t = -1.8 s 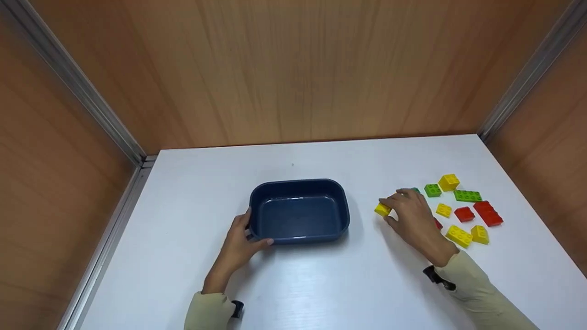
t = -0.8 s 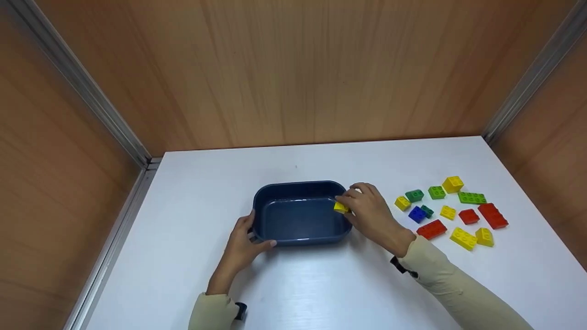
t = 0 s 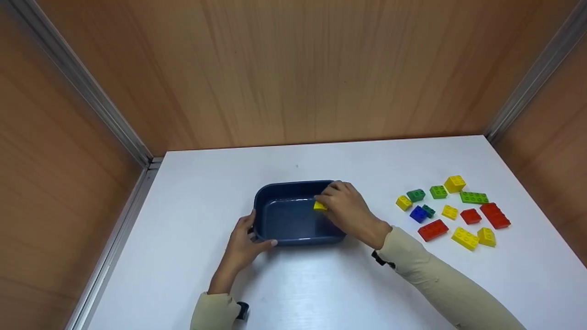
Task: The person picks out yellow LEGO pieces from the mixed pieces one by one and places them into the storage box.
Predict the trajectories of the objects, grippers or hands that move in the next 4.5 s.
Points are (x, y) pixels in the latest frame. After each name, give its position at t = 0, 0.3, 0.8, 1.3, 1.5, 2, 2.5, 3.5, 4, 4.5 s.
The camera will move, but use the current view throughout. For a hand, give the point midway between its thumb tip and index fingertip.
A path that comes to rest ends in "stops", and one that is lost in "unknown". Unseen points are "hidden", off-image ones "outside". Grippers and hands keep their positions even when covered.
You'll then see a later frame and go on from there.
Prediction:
small yellow LEGO brick: (320, 205) (314, 205) (305, 202) (296, 200) (293, 202) (289, 204) (287, 203) (282, 207) stops
right hand: (315, 206) (308, 205) (299, 202) (291, 201) (287, 202) (283, 204) (281, 202) (277, 205) stops

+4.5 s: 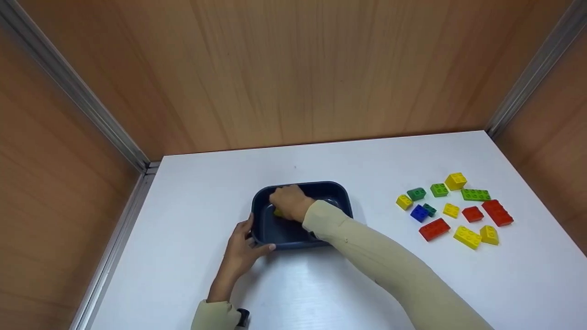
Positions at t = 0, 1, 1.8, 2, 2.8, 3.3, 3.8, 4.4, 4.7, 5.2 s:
right hand: (275, 208) (288, 206) (306, 211) (312, 212) (342, 203) (368, 199) (390, 200) (398, 201) stops

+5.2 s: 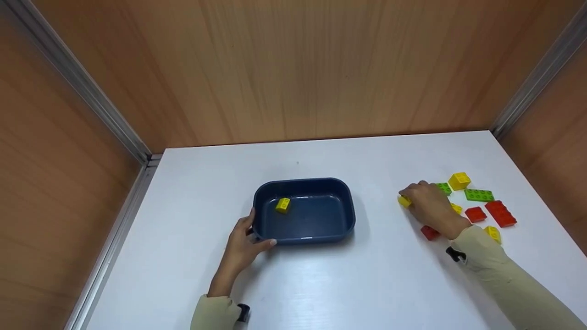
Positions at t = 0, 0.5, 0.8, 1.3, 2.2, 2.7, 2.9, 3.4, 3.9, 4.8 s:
small yellow LEGO brick: (405, 201) (404, 201) (405, 201) (399, 200) (384, 195) (374, 191) (368, 190) (356, 189) (345, 190) (324, 194)
right hand: (400, 199) (401, 200) (400, 200) (395, 199) (380, 196) (369, 192) (364, 191) (352, 190) (340, 191) (318, 194)

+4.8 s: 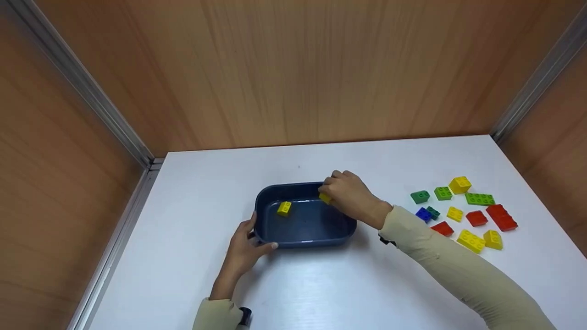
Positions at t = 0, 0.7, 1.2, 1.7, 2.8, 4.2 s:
small yellow LEGO brick: (326, 197) (313, 199) (306, 203) (303, 206) (300, 210) (303, 207)
right hand: (320, 198) (307, 199) (300, 201) (298, 204) (292, 205) (302, 202)

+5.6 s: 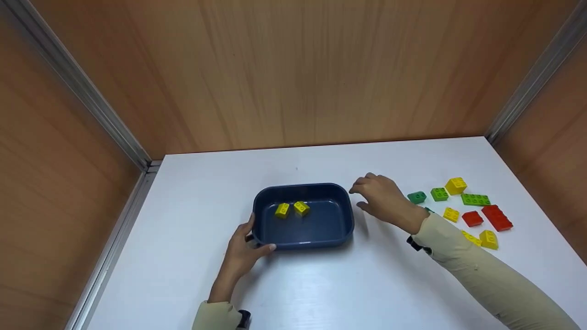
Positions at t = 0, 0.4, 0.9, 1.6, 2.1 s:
right hand: (350, 200) (363, 204) (381, 204) (407, 199) (423, 195)

